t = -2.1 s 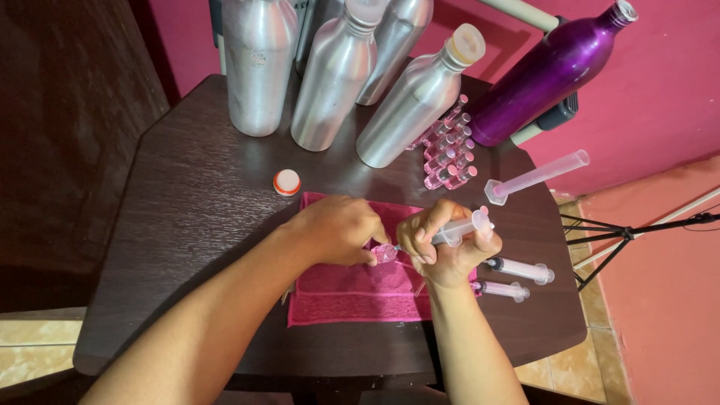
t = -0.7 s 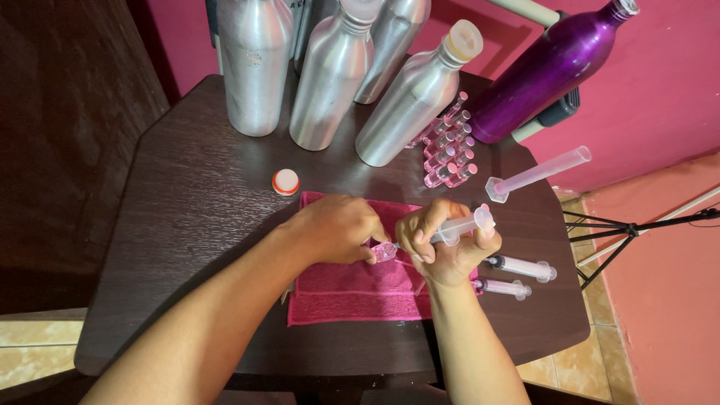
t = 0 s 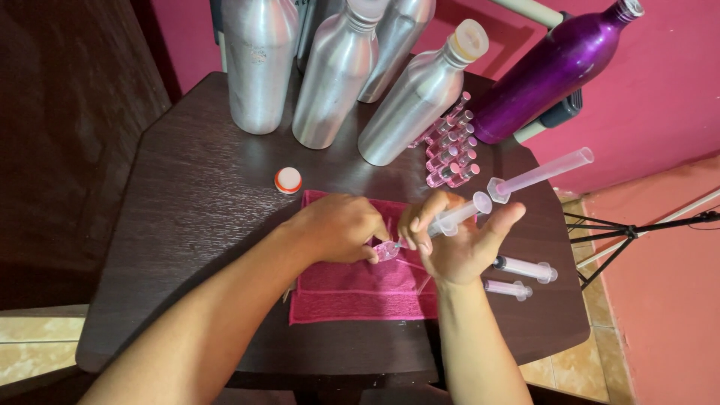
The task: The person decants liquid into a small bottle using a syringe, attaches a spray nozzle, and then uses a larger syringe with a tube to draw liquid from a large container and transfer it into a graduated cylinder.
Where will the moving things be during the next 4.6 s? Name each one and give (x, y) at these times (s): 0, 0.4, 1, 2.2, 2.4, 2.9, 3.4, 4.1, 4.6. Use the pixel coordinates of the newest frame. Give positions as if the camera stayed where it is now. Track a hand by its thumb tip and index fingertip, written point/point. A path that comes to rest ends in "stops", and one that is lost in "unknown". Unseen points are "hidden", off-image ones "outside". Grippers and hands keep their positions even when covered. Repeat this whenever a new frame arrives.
small glass perfume bottle: (385, 251) (386, 251) (389, 245) (390, 244) (390, 245) (391, 246) (397, 250) stops
clear syringe with green-hub needle: (447, 222) (450, 221) (466, 222) (473, 224) (473, 225) (473, 226) (471, 226) (478, 227) (481, 227)
left hand: (379, 262)/(381, 240) (378, 261)/(380, 239) (381, 258)/(373, 237) (380, 258)/(365, 240) (382, 258)/(365, 241) (383, 259)/(363, 240) (389, 267)/(362, 244) (393, 267)/(364, 245) (397, 269)/(368, 246)
right hand: (524, 216)/(414, 229) (520, 200)/(420, 221) (542, 208)/(443, 225) (544, 210)/(464, 226) (542, 208)/(463, 226) (540, 209)/(462, 227) (521, 223)/(458, 224) (535, 219)/(461, 227) (542, 217)/(461, 227)

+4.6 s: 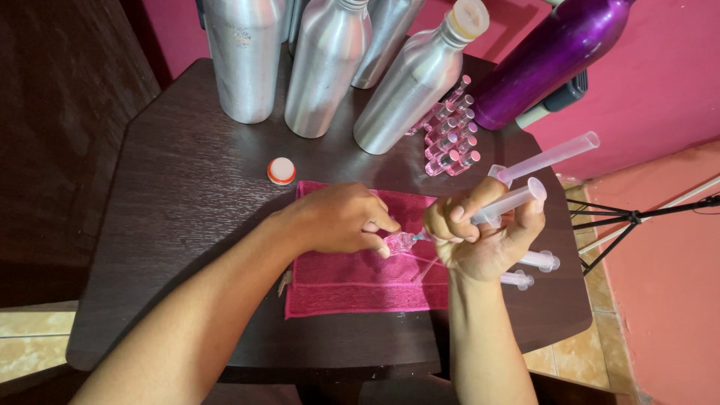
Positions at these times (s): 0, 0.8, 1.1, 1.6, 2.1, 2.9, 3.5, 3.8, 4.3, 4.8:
left hand: (393, 260)/(363, 237) (391, 257)/(361, 237) (389, 257)/(360, 235) (389, 259)/(359, 234) (382, 250)/(374, 235) (383, 253)/(374, 237) (384, 253)/(378, 238) stops
right hand: (540, 205)/(457, 217) (548, 205)/(458, 220) (554, 206)/(460, 219) (569, 215)/(461, 217) (570, 211)/(453, 221) (563, 210)/(462, 223) (564, 207)/(464, 223) (562, 207)/(465, 224) (557, 205)/(463, 224) (550, 206)/(465, 225)

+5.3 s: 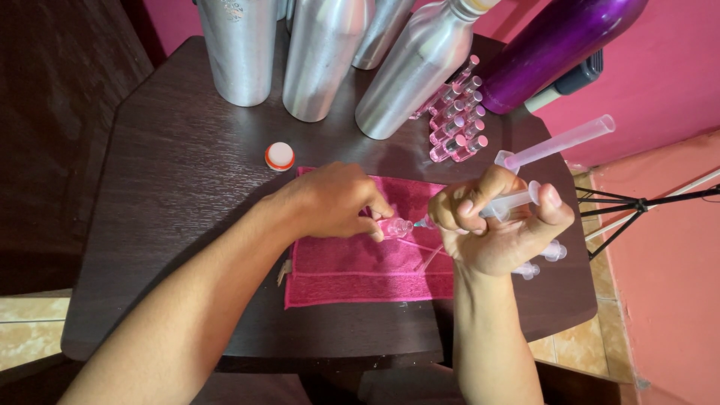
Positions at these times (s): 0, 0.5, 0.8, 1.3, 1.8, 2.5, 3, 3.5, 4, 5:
small glass perfume bottle: (394, 227) (394, 227) (395, 228) (395, 229) (395, 228) (393, 228) (391, 227) (378, 225) (365, 229) (374, 236)
clear syringe with green-hub needle: (481, 209) (481, 210) (481, 210) (482, 211) (481, 213) (480, 214) (479, 213) (531, 192) outside outside
left hand: (385, 240)/(381, 225) (384, 237)/(382, 223) (386, 239)/(384, 224) (386, 241)/(382, 225) (386, 242)/(384, 228) (383, 240)/(381, 230) (383, 235)/(381, 229) (369, 227)/(371, 232) (359, 236)/(378, 221) (325, 193)/(331, 200)
right hand: (552, 192)/(468, 213) (549, 193)/(469, 212) (548, 193)/(471, 213) (544, 195)/(471, 215) (540, 199)/(469, 216) (533, 200)/(464, 219) (537, 201)/(467, 215) (624, 181)/(546, 187) outside outside

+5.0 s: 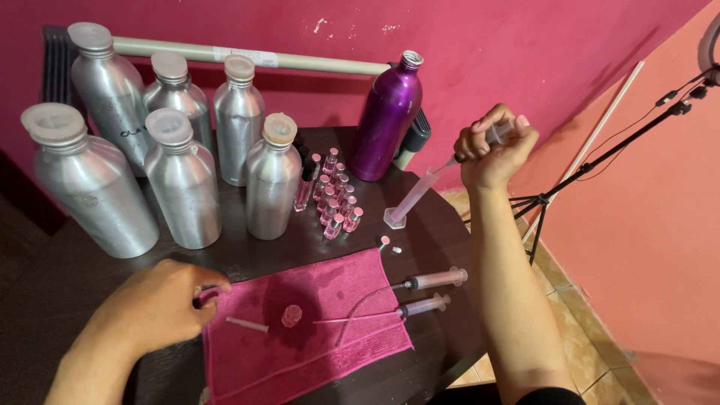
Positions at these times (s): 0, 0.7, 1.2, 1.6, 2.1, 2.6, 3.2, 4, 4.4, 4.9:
clear syringe with green-hub needle: (486, 139) (546, 137) (519, 210) (426, 216) (386, 223) (382, 226) (391, 226) (382, 231) (357, 242) (352, 241)
clear needle cap: (248, 325) (248, 325) (255, 325) (278, 257) (291, 269) (295, 272) (291, 270) (296, 276) (300, 274) (300, 269)
left hand: (218, 302)/(231, 305) (216, 316)/(219, 325) (234, 329)/(238, 328) (260, 264)/(267, 256) (265, 271)/(277, 265) (269, 271)/(280, 269) (264, 272)/(277, 268) (275, 281)/(279, 275) (279, 286)/(284, 278) (278, 276)/(284, 270)
right hand: (515, 118)/(479, 132) (601, 114)/(553, 123) (556, 219)/(550, 214) (468, 211)/(457, 196) (411, 211)/(401, 201) (408, 211)/(398, 202) (425, 216)/(418, 206) (414, 219)/(407, 207) (384, 228)/(383, 216) (375, 233)/(375, 220)

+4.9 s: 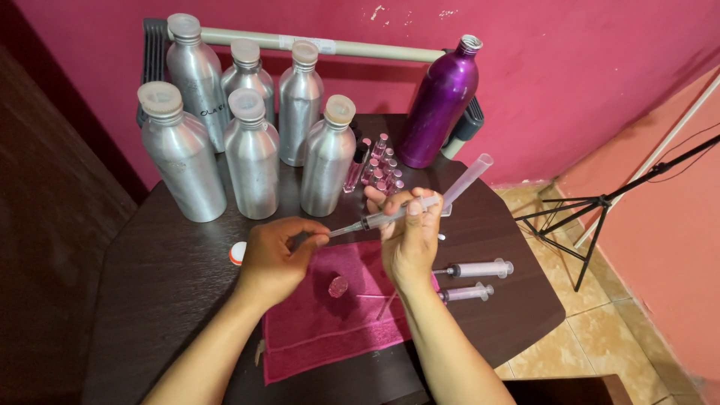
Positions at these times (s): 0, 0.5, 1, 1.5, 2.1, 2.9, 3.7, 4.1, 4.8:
small glass perfume bottle: (338, 287) (338, 287) (338, 287) (338, 287) (338, 287) (317, 276) (313, 277) stops
clear syringe with green-hub needle: (394, 213) (410, 225) (394, 240) (346, 270) stops
clear needle cap: (345, 230) (355, 231) (348, 252) (337, 268) stops
small white spray nozzle: (441, 237) (441, 237) (441, 237) (441, 237) (445, 229) (313, 270) (309, 273) hidden hidden
left hand: (324, 237)/(329, 231) (326, 246)/(325, 225) (252, 254)/(257, 231) (247, 263)/(257, 227) (318, 294)/(323, 262) (318, 293)/(318, 268) (316, 289)/(314, 271) (310, 285)/(301, 264) (311, 280)/(308, 267)
right hand: (417, 202)/(419, 191) (436, 238)/(431, 217) (404, 247)/(408, 242) (486, 251)/(483, 249) (444, 237)/(444, 227) (328, 271)/(320, 274) (325, 274)/(325, 282) (322, 273)/(323, 275) (317, 277)/(314, 267)

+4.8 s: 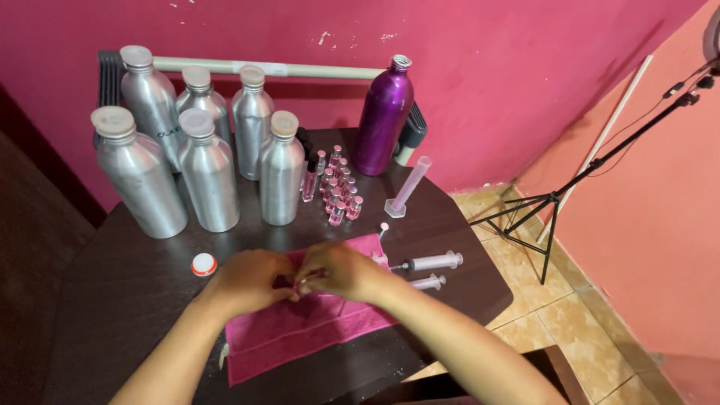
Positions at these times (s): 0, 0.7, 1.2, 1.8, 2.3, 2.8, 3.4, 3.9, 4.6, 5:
small glass perfume bottle: (296, 288) (299, 276) (299, 276) (288, 269) (299, 267) (299, 264) (298, 256) (298, 255) (405, 210) (479, 207)
small silver bottle cap: (384, 228) (352, 246) (318, 265) (313, 253) (315, 256) (315, 253) (313, 249) (312, 250) (421, 191) (503, 196)
left hand: (295, 295)/(292, 283) (300, 294)/(301, 274) (302, 289)/(306, 268) (301, 279)/(305, 259) (306, 277)/(305, 260) (305, 274)/(303, 258) (301, 262)/(294, 248) (302, 259)/(282, 251) (289, 266)/(278, 247) (264, 280)/(263, 251)
right hand: (301, 291)/(297, 282) (364, 241)/(358, 232) (316, 273)/(307, 261) (313, 265)/(325, 259) (315, 265)/(319, 260) (319, 262)/(326, 261) (320, 260)/(313, 244) (316, 261)/(311, 241) (412, 218)/(392, 194) (487, 221)/(464, 190)

